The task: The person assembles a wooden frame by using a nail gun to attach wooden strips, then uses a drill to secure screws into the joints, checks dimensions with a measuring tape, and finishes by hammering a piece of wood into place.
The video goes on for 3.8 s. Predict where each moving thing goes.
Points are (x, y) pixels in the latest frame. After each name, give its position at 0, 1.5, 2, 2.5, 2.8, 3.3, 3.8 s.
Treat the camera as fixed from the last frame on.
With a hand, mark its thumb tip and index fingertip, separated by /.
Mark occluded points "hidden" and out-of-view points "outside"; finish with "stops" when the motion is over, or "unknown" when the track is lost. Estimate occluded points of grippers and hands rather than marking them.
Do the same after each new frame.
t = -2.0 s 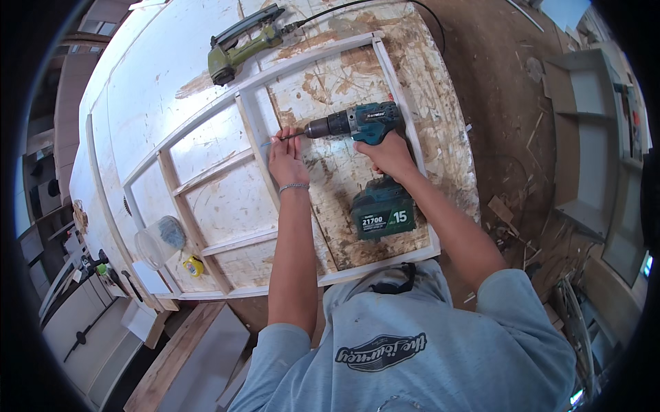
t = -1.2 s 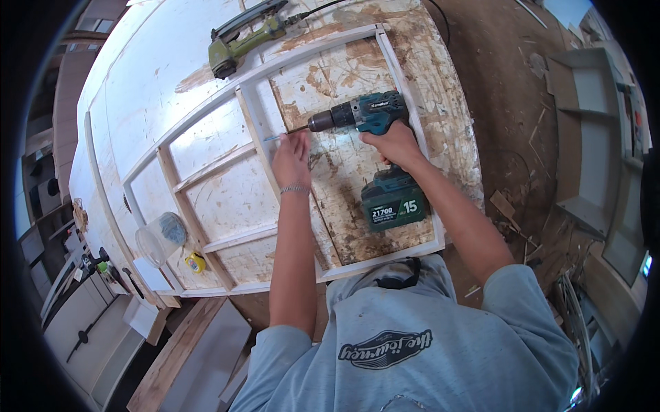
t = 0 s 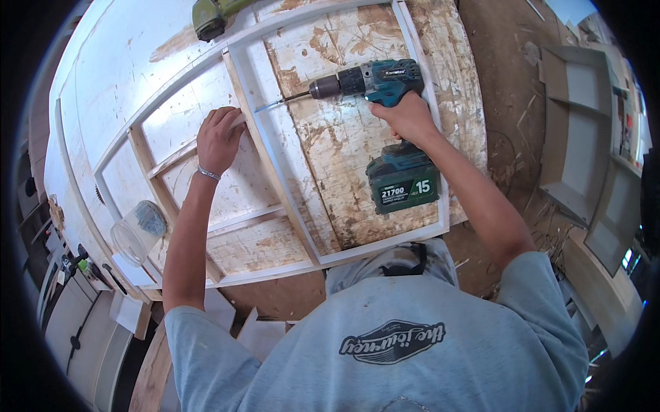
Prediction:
left hand: (239, 125)/(238, 112) (265, 109)/(265, 100) (267, 109)/(264, 102) (266, 109)/(263, 102) (264, 115)/(256, 90) (239, 127)/(240, 112) (239, 125)/(240, 111)

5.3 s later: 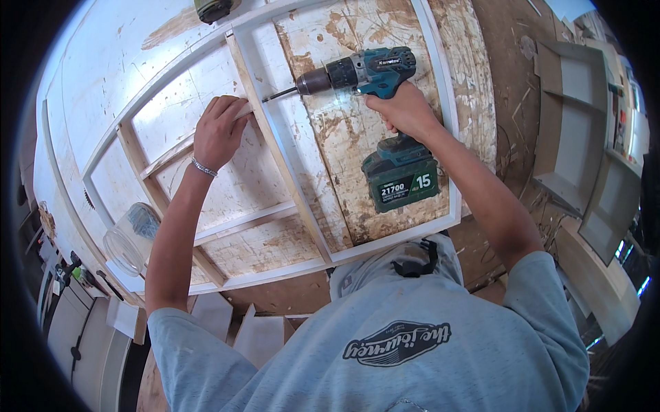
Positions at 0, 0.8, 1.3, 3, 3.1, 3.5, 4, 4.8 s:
teal cordless drill: (379, 72) (459, 103) (544, 250) (494, 360) (495, 363) (500, 363) (511, 362) (532, 347)
wooden frame with crossbars: (241, 165) (241, 165) (238, 147) hidden hidden hidden (90, 272) (167, 234)
left hand: (243, 116)/(244, 101) (282, 241)/(267, 232) (286, 262)/(279, 256) unknown
right hand: (366, 99)/(380, 106) (444, 139)/(440, 133) (511, 251)/(505, 242) (473, 362)/(501, 343) (476, 363)/(501, 345) (488, 361)/(514, 344) (508, 352)/(501, 348) (529, 333)/(523, 331)

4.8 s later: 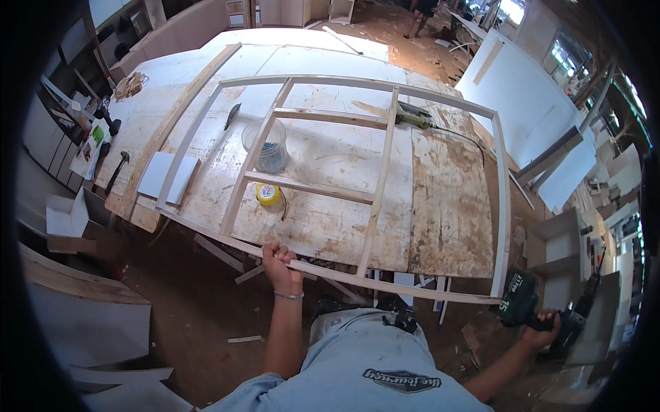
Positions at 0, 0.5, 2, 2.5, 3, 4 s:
teal cordless drill: (568, 325) (573, 318) (486, 232) (494, 272) (496, 241) (461, 211)
wooden frame with crossbars: (336, 152) (339, 174) (373, 187) stops
metal screw: hidden hidden hidden hidden (255, 123) (408, 179)
left hand: (270, 241)/(274, 245) (284, 257)/(279, 262) (259, 142)/(254, 143) (252, 169)/(246, 165) (251, 128)/(254, 126) (411, 176)/(410, 180)
right hand: (558, 316)/(552, 317) (565, 307)/(559, 308) (474, 247)/(466, 240) (475, 276)/(470, 266) (477, 247)/(469, 237) (457, 218)/(447, 215)

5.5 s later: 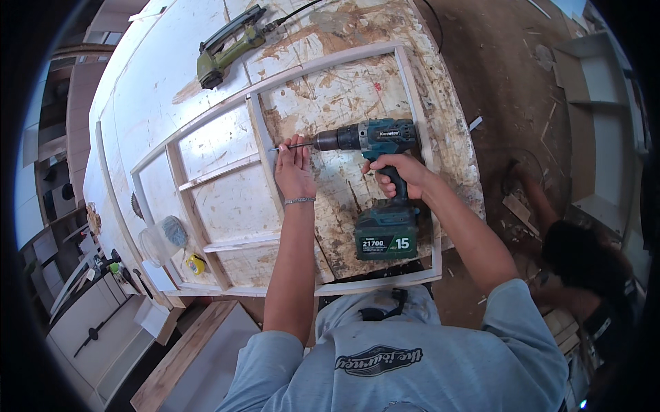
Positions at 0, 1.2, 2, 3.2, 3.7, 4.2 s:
teal cordless drill: (385, 140) (382, 137) (379, 134) (377, 135) (379, 133) (387, 127)
left hand: (278, 146)/(288, 140) (274, 155)/(272, 147) (273, 152)/(271, 148) (273, 153)/(271, 149) (272, 158)/(261, 136) (259, 157)/(259, 143)
right hand: (373, 165)/(367, 172) (372, 163)/(367, 171) (369, 160)/(370, 168) (366, 159)/(366, 169) (360, 155)/(379, 159) (373, 151)/(395, 161)

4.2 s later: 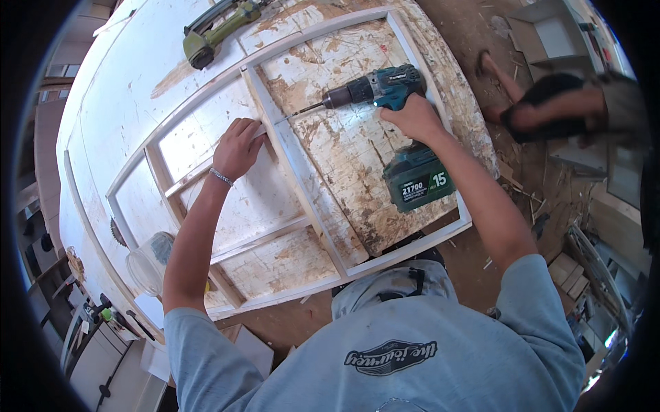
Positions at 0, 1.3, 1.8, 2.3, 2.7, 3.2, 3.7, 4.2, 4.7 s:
teal cordless drill: (392, 89) (388, 85) (384, 86) (377, 87) (376, 87) (372, 88) (369, 90) (363, 89) (541, 139)
left hand: (260, 138)/(259, 123) (259, 138)/(258, 125) (260, 138)/(259, 125) (259, 139)/(257, 126) (258, 140)/(258, 125) (258, 138)/(258, 124) (258, 139)/(257, 125) (260, 140)/(258, 126) (144, 253)/(139, 252)
right hand: (382, 114)/(404, 121) (381, 109)/(401, 110) (378, 110)/(400, 109) (370, 110)/(393, 117) (369, 111)/(388, 109) (368, 113)/(386, 113) (360, 115)/(382, 117) (362, 111)/(373, 114) (508, 166)/(507, 170)

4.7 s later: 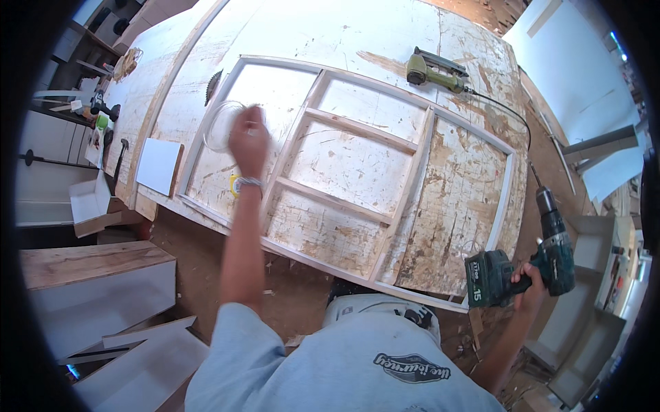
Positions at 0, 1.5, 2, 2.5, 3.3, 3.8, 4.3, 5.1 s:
teal cordless drill: (554, 255) (481, 274) (478, 268) (468, 264) (462, 259) stops
left hand: (263, 115)/(258, 109) (414, 220)/(417, 221) (417, 231)/(417, 232) (403, 228)/(404, 227) (374, 221)/(384, 203) (366, 222)/(375, 214) stops
right hand: (530, 263)/(528, 267) (469, 286)/(461, 277) (469, 280)/(458, 279) (457, 277)/(448, 281) (453, 271)/(445, 277) (450, 274)/(442, 277) (448, 273)/(443, 277) (451, 272)/(447, 278)

